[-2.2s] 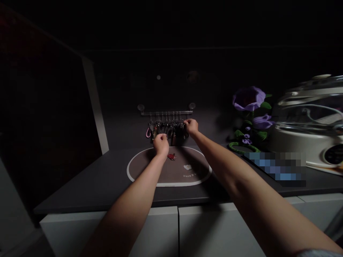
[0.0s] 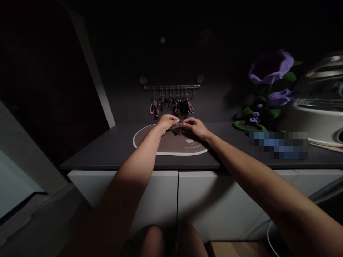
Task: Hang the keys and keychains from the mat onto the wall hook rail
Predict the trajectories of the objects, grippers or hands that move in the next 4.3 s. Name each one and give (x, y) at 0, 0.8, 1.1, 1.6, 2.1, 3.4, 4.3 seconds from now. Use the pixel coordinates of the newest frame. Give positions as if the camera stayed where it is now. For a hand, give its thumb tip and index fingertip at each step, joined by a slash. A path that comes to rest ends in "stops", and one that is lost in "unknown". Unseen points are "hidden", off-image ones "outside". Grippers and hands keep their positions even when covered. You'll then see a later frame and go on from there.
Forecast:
keys with red tag: (180, 126) (183, 123) (186, 120) (199, 106) (198, 97) (195, 101) (195, 101)
left hand: (179, 121)/(180, 120) (183, 120)/(182, 118) (183, 119)/(183, 118) (179, 122)/(181, 123) (178, 121)/(179, 122) (176, 116)/(176, 114) (163, 143)/(150, 114)
right hand: (183, 124)/(182, 123) (185, 120)/(185, 120) (189, 118)/(189, 118) (199, 102)/(200, 104) (199, 95)/(197, 96) (198, 101)/(198, 100) (184, 141)/(194, 113)

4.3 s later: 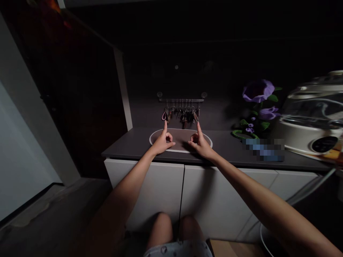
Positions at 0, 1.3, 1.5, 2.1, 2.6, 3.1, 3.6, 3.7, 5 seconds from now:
pink loop keychain: (164, 116) (178, 113) (178, 113) (179, 104) (178, 97) (172, 129) hidden hidden hidden
brown patterned strap keychain: hidden (177, 118) (177, 118) (180, 109) (178, 103) (168, 130) (161, 137) stops
keys with red tag: (198, 114) (195, 110) (195, 110) (198, 99) (196, 93) (191, 118) hidden hidden hidden
bunch of dark keys and keychains: (184, 116) (184, 116) (184, 116) (185, 106) (184, 100) (183, 128) (182, 135) (183, 134) (190, 135)
left hand: (175, 143)/(166, 122) (180, 106)/(178, 112) (178, 105)/(179, 112) (177, 102)/(179, 101) (178, 92)/(178, 93) (179, 125)/(177, 122) (168, 138)/(174, 130) (169, 137)/(174, 129) (169, 119)/(168, 128)
right hand: (189, 142)/(198, 123) (187, 109)/(187, 109) (187, 108)/(188, 109) (188, 96)/(189, 99) (187, 90)/(187, 92) (183, 122)/(185, 122) (195, 135)/(192, 132) (195, 134)/(192, 131) (188, 120)/(187, 134)

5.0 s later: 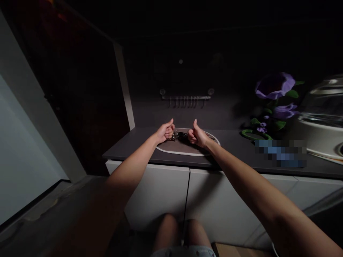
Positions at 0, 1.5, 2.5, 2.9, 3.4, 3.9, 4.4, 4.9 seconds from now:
pink loop keychain: hidden (167, 130) (169, 122) (171, 123) (171, 122) (172, 126) (174, 133) (171, 133)
left hand: (173, 119)/(172, 129) (168, 128)/(169, 129) (167, 121)/(168, 122) (170, 122)/(170, 123) (169, 120)/(170, 121) (169, 123)/(170, 124) stops
right hand: (194, 120)/(193, 135) (178, 129)/(176, 129) (174, 126)/(175, 124) (174, 126)/(173, 124) (175, 124)/(174, 123) (180, 118)/(179, 120) (176, 121)/(176, 121) (174, 123)/(175, 123)

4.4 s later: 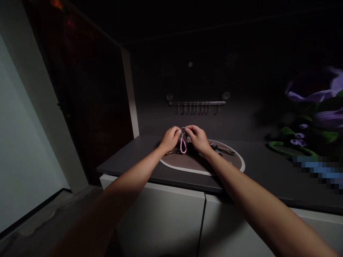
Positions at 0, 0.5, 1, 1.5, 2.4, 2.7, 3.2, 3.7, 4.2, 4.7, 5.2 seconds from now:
pink loop keychain: (183, 144) (179, 143) (174, 130) (174, 118) (175, 121) stops
brown patterned strap keychain: (173, 152) (173, 152) (173, 152) (173, 152) (173, 152) (173, 152) (173, 152) (174, 150) (174, 145) (175, 139) (177, 138)
left hand: (181, 130)/(181, 133) (178, 130)/(179, 133) (169, 125)/(171, 128) (166, 127)/(168, 131) (168, 128)/(169, 131) (169, 128)/(170, 132) (180, 141)/(177, 144) (177, 154)/(175, 152) (178, 141)/(175, 143) (176, 132)/(175, 134) (175, 130)/(175, 132)
right hand: (186, 129)/(184, 129) (183, 131)/(183, 132) (179, 117)/(181, 120) (180, 109)/(180, 112) unknown

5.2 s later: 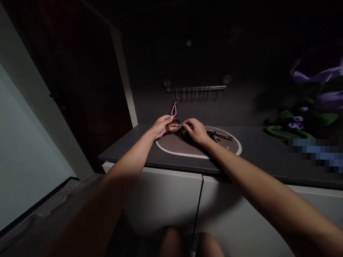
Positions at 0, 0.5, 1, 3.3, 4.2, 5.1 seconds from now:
brown patterned strap keychain: (176, 125) (176, 128) (176, 135) (181, 106) (180, 106) (180, 110)
left hand: (174, 117)/(174, 119) (177, 121)/(174, 126) (180, 123)/(180, 122) (172, 118)/(173, 123) stops
right hand: (183, 124)/(183, 126) (186, 121)/(185, 123) (186, 121)/(185, 124) (184, 96)/(183, 99) (183, 96)/(182, 99) (184, 105)/(183, 103)

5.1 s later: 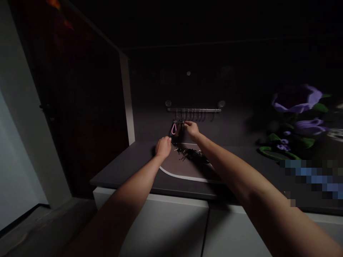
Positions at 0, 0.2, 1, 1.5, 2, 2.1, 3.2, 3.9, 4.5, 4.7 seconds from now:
small black-headed key: hidden hidden (180, 151) (179, 148) (183, 140) (184, 139) (187, 141) (185, 142) (187, 141) (191, 136)
left hand: (170, 139)/(170, 142) (171, 140)/(172, 143) (177, 151)/(177, 150) (176, 146)/(176, 147) (179, 136)/(180, 137) (180, 136)/(181, 138) (181, 142)/(182, 143) (185, 140)/(184, 139) (185, 138)/(184, 138) (179, 136)/(180, 139)
right hand: (184, 124)/(182, 122) (184, 127)/(183, 124) (190, 146)/(187, 145) (188, 146)/(186, 146) (188, 143)/(186, 142) (188, 143)/(187, 141) (190, 139)/(189, 140) (188, 140)/(187, 140) (190, 138)/(190, 140) (192, 132)/(193, 134)

